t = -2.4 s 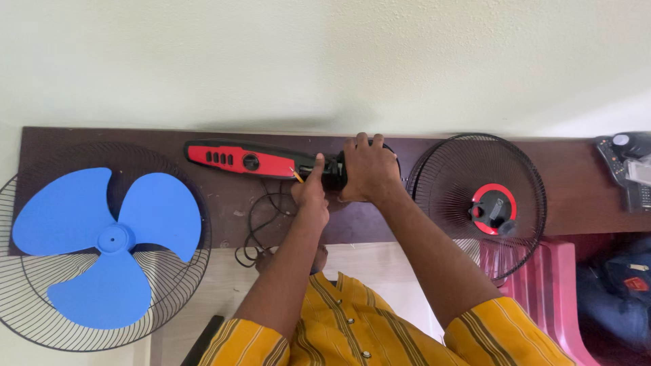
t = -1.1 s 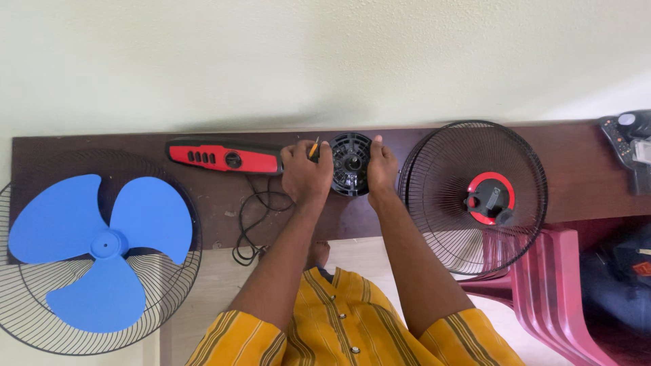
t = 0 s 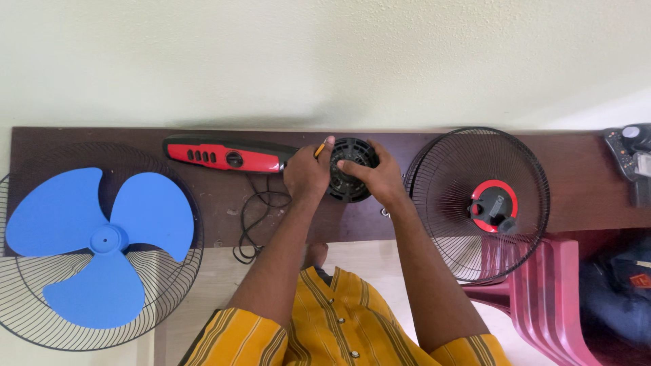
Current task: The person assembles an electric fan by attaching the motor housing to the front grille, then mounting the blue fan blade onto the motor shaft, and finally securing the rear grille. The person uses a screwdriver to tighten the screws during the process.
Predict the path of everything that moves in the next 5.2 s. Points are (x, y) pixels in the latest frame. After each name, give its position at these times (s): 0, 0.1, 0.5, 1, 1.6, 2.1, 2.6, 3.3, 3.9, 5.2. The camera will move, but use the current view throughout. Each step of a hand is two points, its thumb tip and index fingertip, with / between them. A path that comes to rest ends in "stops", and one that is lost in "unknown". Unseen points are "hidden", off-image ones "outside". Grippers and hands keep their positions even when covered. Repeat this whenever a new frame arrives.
red and black fan body with motor housing: (279, 161) (279, 160) (279, 160) (279, 159) (283, 158) (283, 147) (281, 146) (286, 144) (288, 143) (282, 167)
yellow and green screwdriver: (318, 150) (317, 151) (318, 152) (323, 147) (345, 143) (349, 119) (353, 122) (337, 120) (322, 119) (325, 150)
left hand: (332, 138)/(323, 152) (332, 139)/(321, 155) (333, 140)/(323, 153) (333, 133)/(323, 131) (353, 146)/(354, 139) (358, 127)/(353, 114) (354, 132)/(352, 111) (347, 122)/(354, 119) (331, 125)/(335, 116) (341, 154)/(326, 155)
right hand: (342, 166)/(370, 145) (343, 168)/(367, 146) (348, 164)/(368, 143) (351, 152)/(373, 141) (358, 143)/(384, 139) (361, 134)/(379, 125) (353, 143)/(376, 125) (366, 140)/(384, 125) (351, 143)/(369, 103) (357, 170)/(362, 156)

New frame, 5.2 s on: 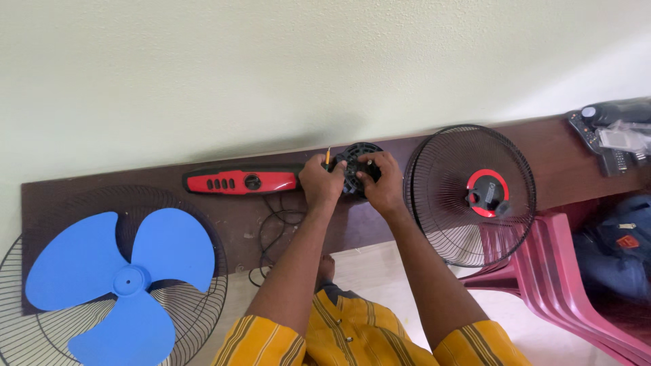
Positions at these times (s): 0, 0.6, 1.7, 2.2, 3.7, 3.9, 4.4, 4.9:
red and black fan body with motor housing: (291, 180) (284, 178) (277, 174) (279, 163) (275, 161) (275, 161) (275, 161) (279, 174)
yellow and green screwdriver: (328, 160) (313, 155) (322, 153) (322, 149) (435, 170) (423, 167) (331, 138) (331, 141)
black plastic lock nut: (473, 197) (473, 197) (473, 197) (473, 197) (482, 189) (476, 183) (377, 127) (353, 145)
left hand: (343, 161)/(329, 164) (332, 158)/(318, 157) (334, 151)/(327, 150) (330, 152)/(330, 149) (442, 173)/(443, 172) (430, 169)/(432, 169) (341, 137)/(338, 131) (339, 138)/(334, 138)
right hand: (360, 174)/(363, 160) (351, 178)/(354, 155) (345, 166)/(366, 149) (352, 143)/(371, 137) (450, 200)/(472, 187) (446, 190)/(471, 182) (354, 143)/(370, 122) (344, 158)/(346, 131)

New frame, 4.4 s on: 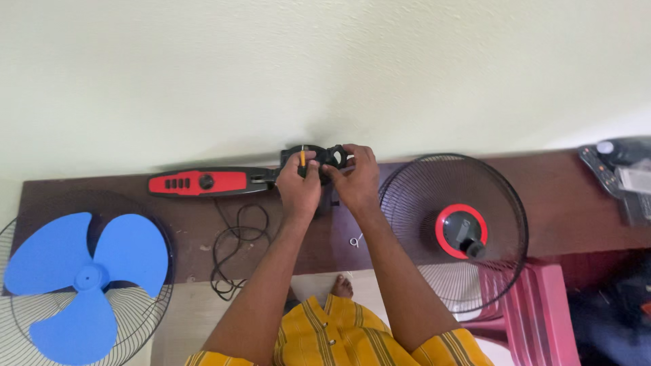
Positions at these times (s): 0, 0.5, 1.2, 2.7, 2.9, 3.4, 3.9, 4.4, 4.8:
red and black fan body with motor housing: (254, 180) (259, 192) (258, 194) (253, 204) stops
yellow and green screwdriver: (302, 162) (305, 164) (307, 171) (287, 191) (287, 192) (290, 188) (291, 189) stops
black plastic lock nut: (337, 158) (317, 173) (324, 184) (305, 204) stops
left hand: (312, 162)/(311, 155) (312, 162)/(309, 162) (324, 178)/(313, 179) (298, 194)/(295, 190) (298, 198)/(296, 190) (303, 190)/(296, 192) (304, 192)/(298, 190) (304, 194)/(297, 192) (303, 198)/(300, 193)
right hand: (326, 169)/(344, 148) (318, 182)/(321, 155) (317, 198)/(320, 174) (303, 220)/(324, 203) (305, 216)/(325, 205) (307, 213)/(323, 192) (309, 218)/(322, 194) (311, 219)/(318, 193) (302, 220)/(322, 193)

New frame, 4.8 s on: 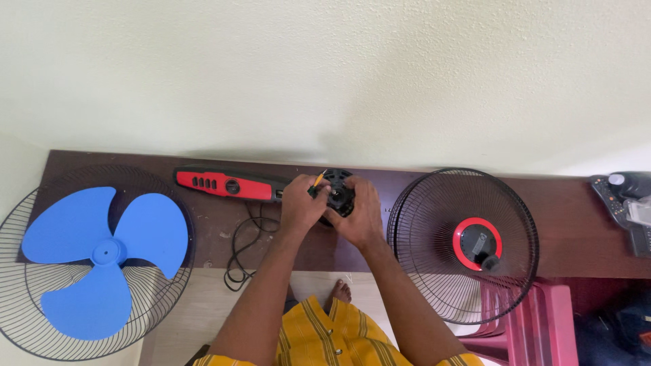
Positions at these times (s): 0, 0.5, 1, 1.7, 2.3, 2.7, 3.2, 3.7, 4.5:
right hand: (326, 210)/(348, 185) (327, 201)/(351, 198) (328, 199)/(351, 193) (336, 201)/(344, 178) (336, 201)/(351, 182) (340, 205)/(353, 170) (336, 203)/(351, 176) (338, 203)/(353, 179) (331, 202)/(349, 181)

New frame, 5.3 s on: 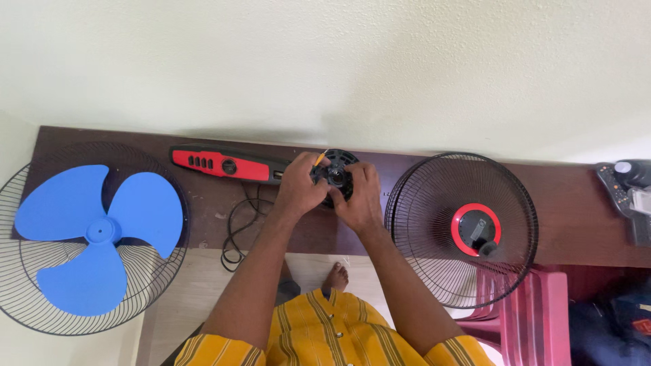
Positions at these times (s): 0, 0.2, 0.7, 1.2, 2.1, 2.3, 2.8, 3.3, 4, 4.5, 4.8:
yellow and green screwdriver: (317, 162) (314, 162) (307, 166) (305, 164) (304, 166) (306, 166) (304, 170) (308, 170) (311, 168) (309, 166) (314, 158)
left hand: (324, 182)/(324, 162) (321, 179)/(317, 158) (319, 166)/(310, 164) (316, 165)/(309, 164) (316, 166)/(311, 166) (317, 167)/(314, 166) (318, 165)/(309, 162) (321, 161)/(316, 163) (336, 168)/(331, 168) (330, 164)/(324, 167) (327, 149)/(310, 163)
right hand: (333, 189)/(347, 167) (330, 194)/(346, 168) (333, 180)/(336, 176) (339, 181)/(337, 177) (354, 172)/(355, 162) (361, 175)/(358, 164) (371, 169)/(364, 169) (381, 172)/(364, 172) (392, 164)/(372, 167) (387, 162)/(373, 173) (383, 167)/(376, 183)

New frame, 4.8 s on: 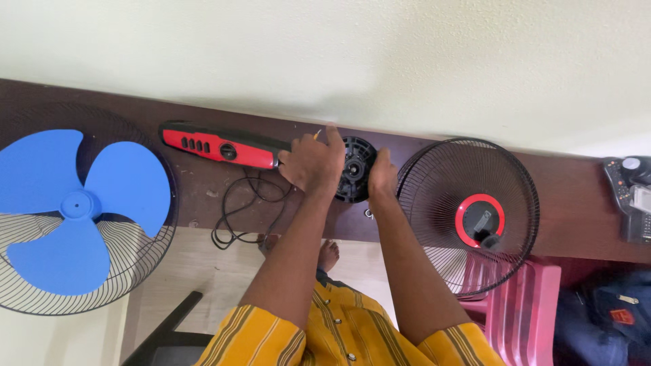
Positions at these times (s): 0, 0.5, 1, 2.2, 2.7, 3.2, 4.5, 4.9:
yellow and green screwdriver: (316, 135) hidden hidden (305, 151) (312, 142) (316, 136) (318, 131) (319, 138)
left hand: (331, 126)/(311, 141) (325, 126)/(307, 150) (319, 128)/(306, 145) (332, 146)/(315, 156) (332, 133)/(316, 161) (318, 124)/(312, 148) (324, 125)/(312, 146) (324, 126)/(314, 149)
right hand: (385, 148)/(375, 165) (381, 149)/(369, 169) (380, 151)/(368, 172) (385, 146)/(372, 165) (373, 139)/(363, 157) (372, 136)/(357, 170) (343, 152)/(361, 142) (350, 168)/(353, 155)

